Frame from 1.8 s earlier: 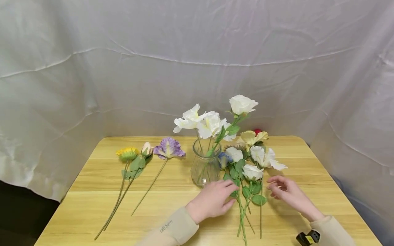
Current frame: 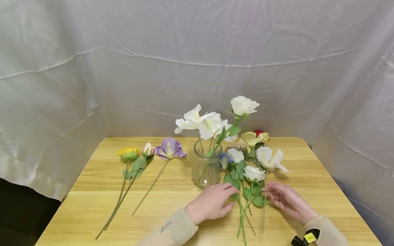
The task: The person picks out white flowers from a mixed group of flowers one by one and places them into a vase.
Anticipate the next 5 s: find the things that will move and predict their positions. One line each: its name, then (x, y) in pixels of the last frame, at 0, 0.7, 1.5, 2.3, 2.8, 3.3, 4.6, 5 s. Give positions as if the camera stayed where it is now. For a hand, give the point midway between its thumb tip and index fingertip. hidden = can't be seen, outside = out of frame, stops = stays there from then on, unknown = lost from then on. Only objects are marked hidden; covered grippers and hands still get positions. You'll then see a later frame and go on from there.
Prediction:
white iris with yellow centre: (269, 161) (274, 163) (277, 161) (277, 151) (277, 141) (282, 129) (290, 82) (251, 86)
left hand: (238, 198) (237, 198) (231, 196) (227, 194) (219, 190) (209, 181) (204, 163) (203, 164)
right hand: (268, 184) (268, 183) (267, 179) (261, 174) (256, 168) (257, 160) (246, 116) (226, 122)

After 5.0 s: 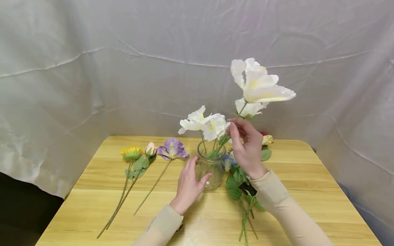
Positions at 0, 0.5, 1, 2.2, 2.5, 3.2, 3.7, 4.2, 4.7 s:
white iris with yellow centre: (257, 87) (216, 95) (184, 126) (186, 123) (182, 128) (183, 132) (185, 125) stops
left hand: (206, 165) (206, 165) (206, 165) (206, 165) (206, 166) (203, 167) (199, 164) (198, 164) (212, 172)
right hand: (231, 123) (211, 130) (199, 144) (202, 148) (201, 151) (202, 154) (206, 155) (218, 159) (241, 165)

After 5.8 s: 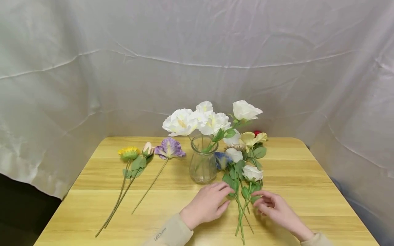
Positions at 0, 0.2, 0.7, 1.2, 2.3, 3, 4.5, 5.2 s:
white rose with leafy stem: (252, 176) (252, 176) (252, 176) (252, 175) (260, 172) (259, 166) (253, 159) (251, 159)
left hand: (233, 196) (234, 197) (234, 197) (233, 197) (228, 195) (227, 195) (225, 193) (239, 207)
right hand: (254, 199) (252, 203) (247, 202) (245, 202) (248, 197) (256, 188) (252, 187) (253, 186)

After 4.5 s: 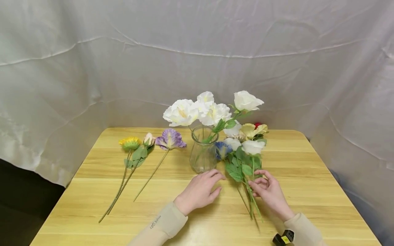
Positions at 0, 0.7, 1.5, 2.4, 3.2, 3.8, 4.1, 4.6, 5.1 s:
white rose with leafy stem: (253, 150) (251, 150) (249, 149) (248, 148) (251, 142) (257, 137) (258, 135) (261, 130) (262, 125)
left hand: (225, 183) (238, 197) (255, 214) (265, 218) (251, 222) (248, 222) (247, 218) (241, 206) (233, 196)
right hand: (252, 178) (253, 177) (252, 176) (251, 175) (257, 170) (263, 162) (266, 158) (274, 154) (269, 152)

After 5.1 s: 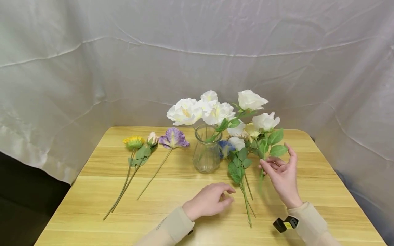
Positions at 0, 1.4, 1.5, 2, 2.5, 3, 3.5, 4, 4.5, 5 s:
white rose with leafy stem: (266, 124) (289, 109) (289, 107) (276, 90) (252, 86) (248, 94) (214, 94) (212, 102) (216, 106) (210, 111)
left hand: (236, 196) (204, 156) stops
right hand: (273, 152) (263, 144) (261, 142) (247, 127) (227, 120) (218, 122) (214, 125) (211, 132) (212, 133) (211, 137)

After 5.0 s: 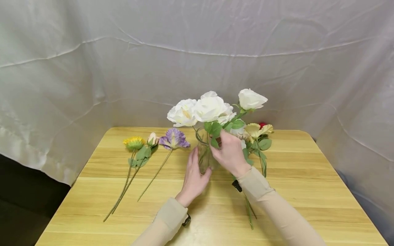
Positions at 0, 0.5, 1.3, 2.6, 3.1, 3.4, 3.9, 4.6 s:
white rose with leafy stem: (211, 111) (212, 115) (210, 113) (206, 120) (207, 119) (207, 118) (209, 117) (213, 118)
left hand: (206, 156) (205, 156) (205, 157) (206, 158) (206, 158) (206, 159) (206, 159) (207, 165)
right hand: (212, 138) (211, 139) (212, 138) (215, 144) (210, 140) (209, 135) (211, 137) (227, 144)

